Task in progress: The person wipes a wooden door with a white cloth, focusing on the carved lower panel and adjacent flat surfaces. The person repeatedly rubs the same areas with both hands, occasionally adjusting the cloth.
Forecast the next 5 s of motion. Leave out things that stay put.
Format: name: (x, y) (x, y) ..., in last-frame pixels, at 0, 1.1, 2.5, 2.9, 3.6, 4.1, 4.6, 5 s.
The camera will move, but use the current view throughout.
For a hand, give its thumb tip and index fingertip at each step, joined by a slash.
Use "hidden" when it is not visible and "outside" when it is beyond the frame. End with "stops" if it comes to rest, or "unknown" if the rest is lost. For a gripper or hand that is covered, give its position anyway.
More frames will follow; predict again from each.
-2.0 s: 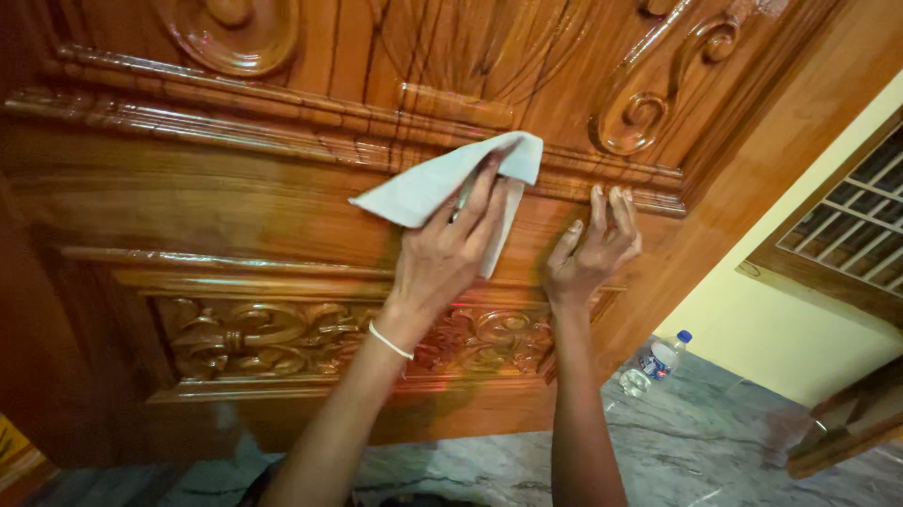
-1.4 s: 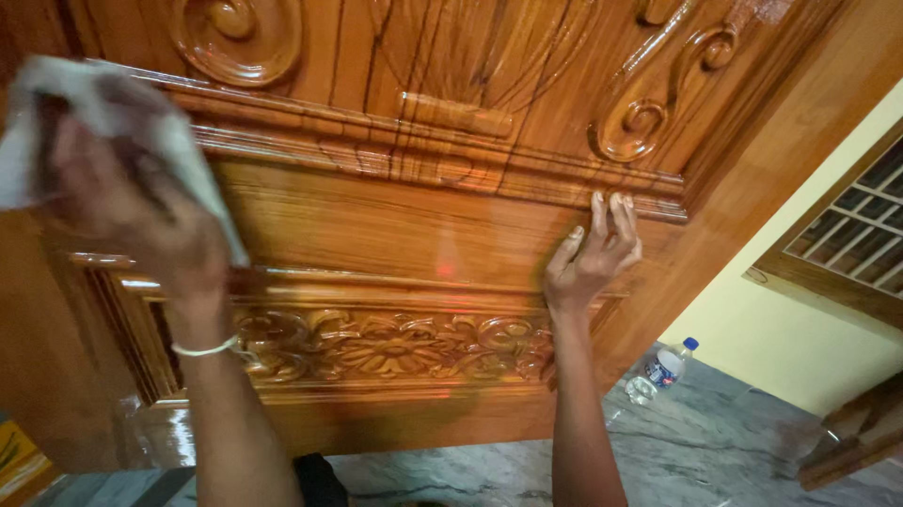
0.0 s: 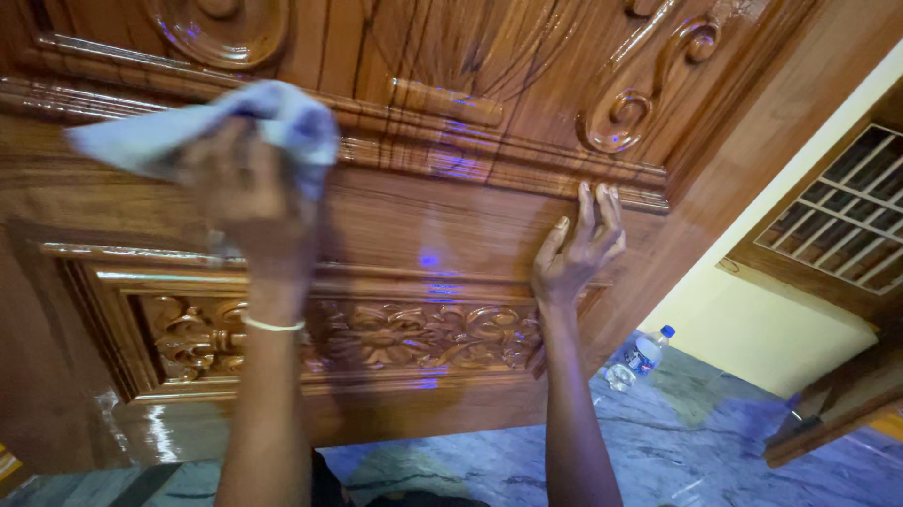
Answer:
white cloth: (240, 120) (427, 171) (318, 148) (255, 138) (130, 119) (356, 172) (123, 221) (106, 244)
left hand: (309, 147)/(265, 123) (461, 217)/(465, 186) (374, 190)/(375, 164) (284, 161)/(294, 155) (159, 161)/(162, 146) (331, 183)/(338, 164) (130, 174)/(96, 157) (89, 182)/(21, 172)

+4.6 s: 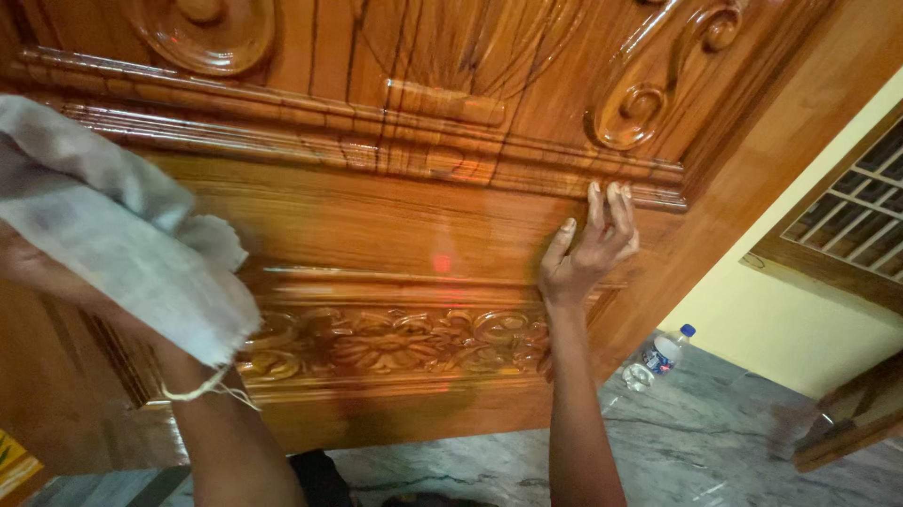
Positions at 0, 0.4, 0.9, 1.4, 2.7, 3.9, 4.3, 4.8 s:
white cloth: (120, 225) (109, 247) (121, 158) (122, 120) (89, 119) (55, 123) (286, 149) (222, 134)
left hand: (125, 177)/(92, 161) (90, 185)/(23, 175) (142, 163)/(24, 145) (167, 139)/(101, 85) (161, 165)/(52, 116) (105, 195)/(51, 117) (308, 181)/(317, 139) (233, 159)/(245, 134)

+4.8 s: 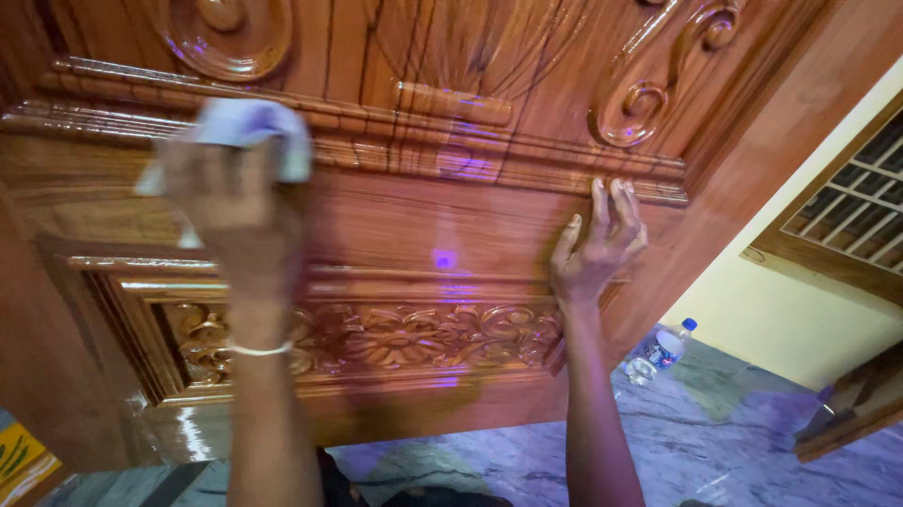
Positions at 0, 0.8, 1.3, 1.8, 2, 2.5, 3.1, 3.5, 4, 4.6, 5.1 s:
white cloth: (240, 138) (242, 139) (411, 173) (104, 137) (91, 138) (414, 162) (180, 160) (186, 151) (418, 168) (130, 201) (155, 143)
left hand: (250, 162)/(262, 138) (280, 172)/(280, 137) (440, 201)/(462, 180) (164, 174)/(146, 126) (148, 168)/(75, 118) (430, 207)/(447, 166) (194, 166)/(179, 128) (258, 168)/(229, 127) (447, 208)/(455, 171) (83, 194)/(32, 174) (227, 170)/(179, 125)

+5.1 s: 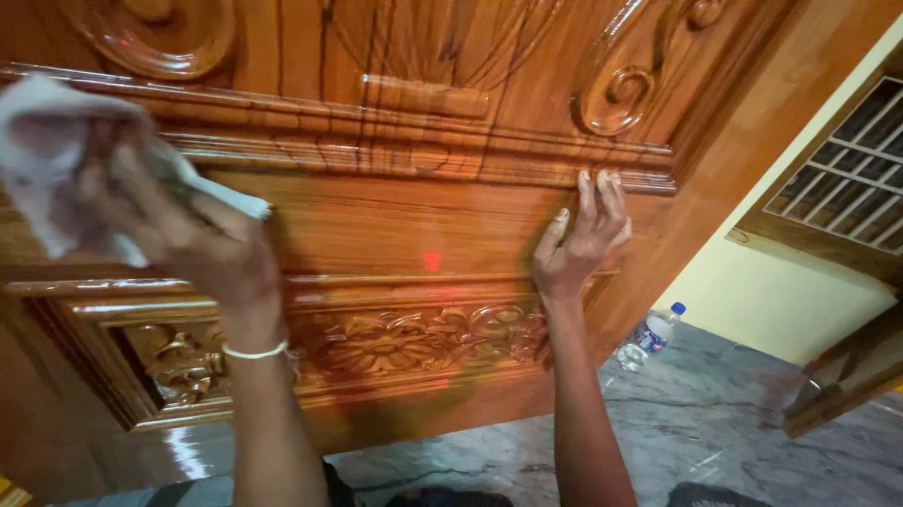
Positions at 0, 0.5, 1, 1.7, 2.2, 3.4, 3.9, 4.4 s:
white cloth: (85, 155) (407, 163) (21, 155) (347, 166) (360, 165) (627, 188) (612, 154) (498, 178)
left hand: (173, 179)/(110, 132) (433, 209)/(446, 174) (69, 199)/outside (390, 198)/(394, 166) (398, 193)/(392, 180) unknown
right hand: (562, 215)/(587, 175) (562, 210)/(586, 172) (559, 213)/(586, 174) (562, 212)/(587, 172) (560, 216)/(585, 180) (614, 210)/(642, 176) (561, 172)/(629, 142) (497, 203)/(507, 168)

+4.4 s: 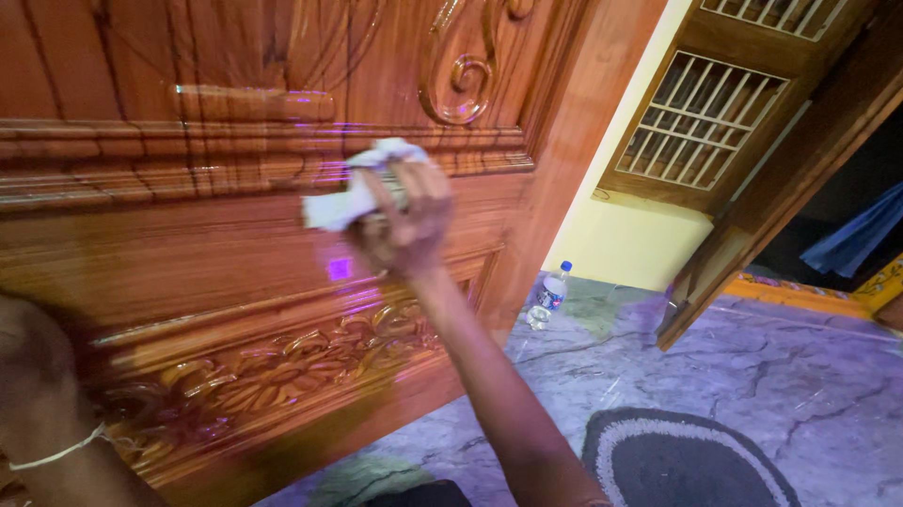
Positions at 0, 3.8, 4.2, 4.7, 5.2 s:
white cloth: (364, 183) (522, 108) (522, 96) (416, 183) (177, 198)
right hand: (369, 208)/(371, 172) (509, 102)/(565, 70) (512, 101)/(553, 64) (399, 187)/(427, 159) (152, 257)/(150, 195)

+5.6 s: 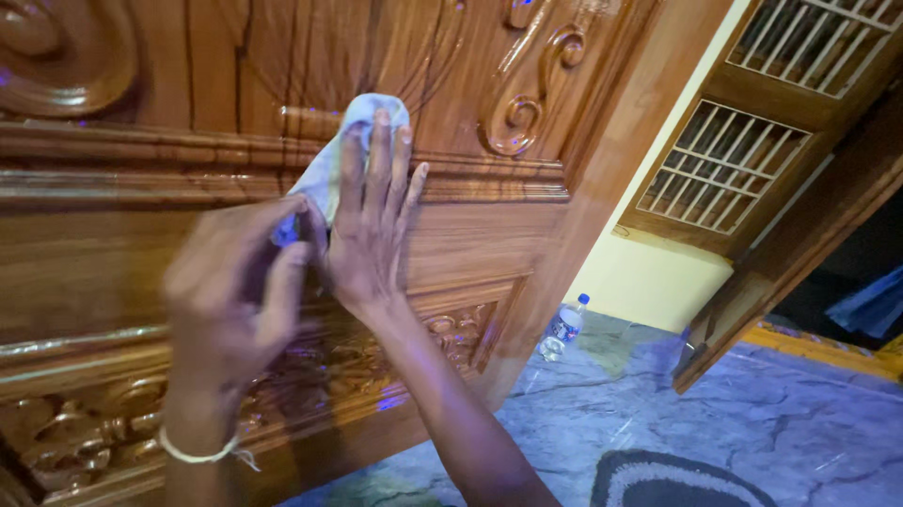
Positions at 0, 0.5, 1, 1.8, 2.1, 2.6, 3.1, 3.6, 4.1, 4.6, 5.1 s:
white cloth: (343, 158) (332, 176) (292, 188) (333, 180) (310, 190) outside (136, 190) (349, 202) (53, 255) (113, 222) (328, 195)
left hand: (289, 249)/(284, 213) (352, 241)/(350, 200) (306, 224)/(269, 189) (323, 210)/(324, 190) (353, 230)/(353, 210) outside (192, 214)/(154, 169) (395, 232)/(408, 195) (86, 233)/(36, 210) (122, 229)/(7, 185) (388, 228)/(395, 177)
right hand: (317, 196)/(360, 135) (355, 237)/(341, 179) (416, 215)/(424, 184) (414, 217)/(429, 181) (414, 220)/(427, 182) (414, 224)/(427, 182) (417, 225)/(430, 186) stops

